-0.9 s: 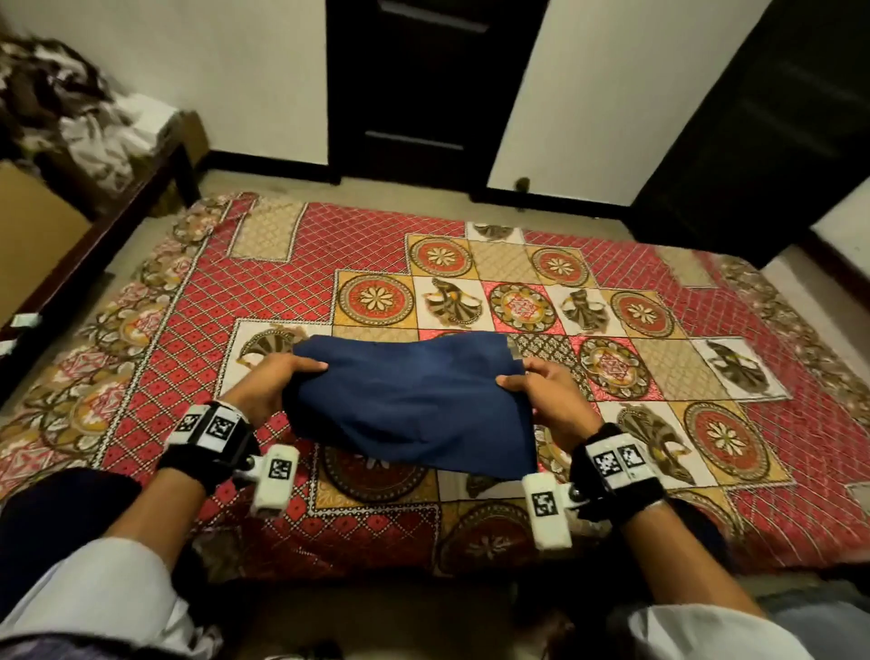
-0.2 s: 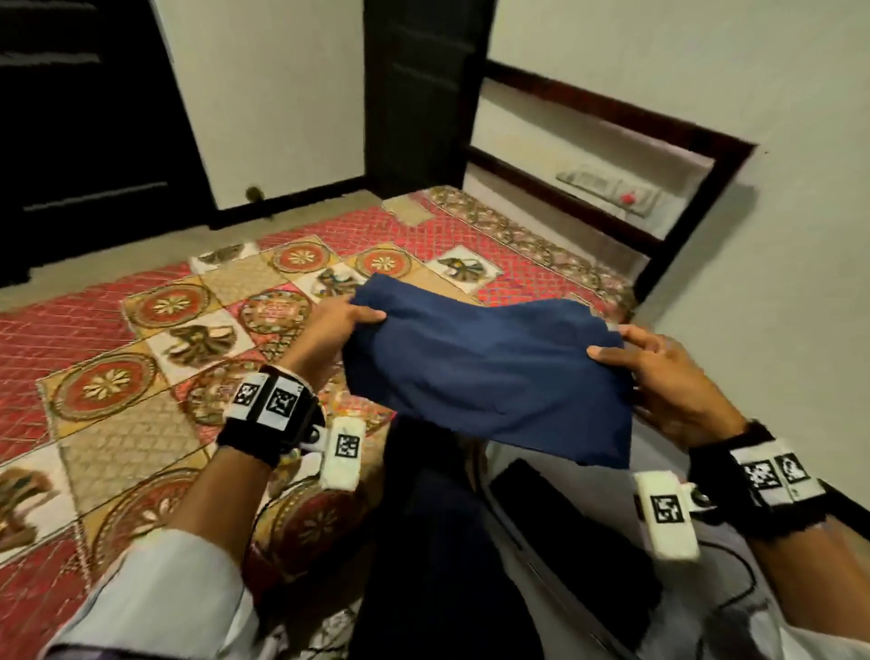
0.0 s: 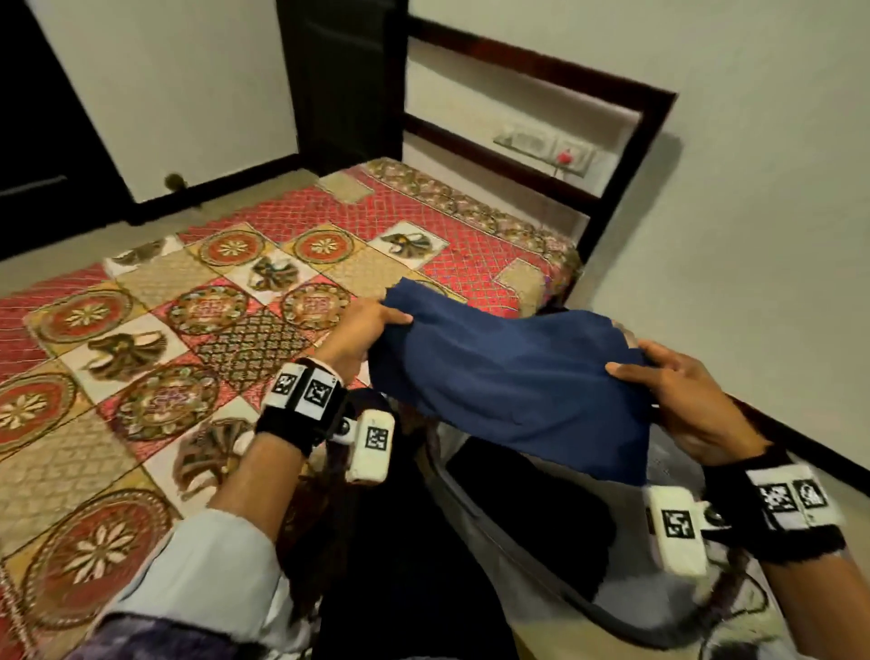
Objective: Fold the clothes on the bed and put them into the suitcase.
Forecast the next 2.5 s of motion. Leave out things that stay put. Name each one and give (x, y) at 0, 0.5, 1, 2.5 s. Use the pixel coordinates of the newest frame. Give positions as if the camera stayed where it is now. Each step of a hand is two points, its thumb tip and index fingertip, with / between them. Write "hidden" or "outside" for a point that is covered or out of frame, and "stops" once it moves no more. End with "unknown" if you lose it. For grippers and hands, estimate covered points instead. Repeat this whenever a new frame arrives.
folded navy blue garment: (514, 381) (566, 485) (548, 507) (536, 496)
left hand: (417, 323)/(419, 311) (509, 423)/(503, 421) (492, 449)/(484, 452) (509, 474)/(501, 458)
right hand: (609, 368)/(604, 344) (627, 484)/(619, 467) (598, 546)/(601, 548) (555, 524)/(591, 518)

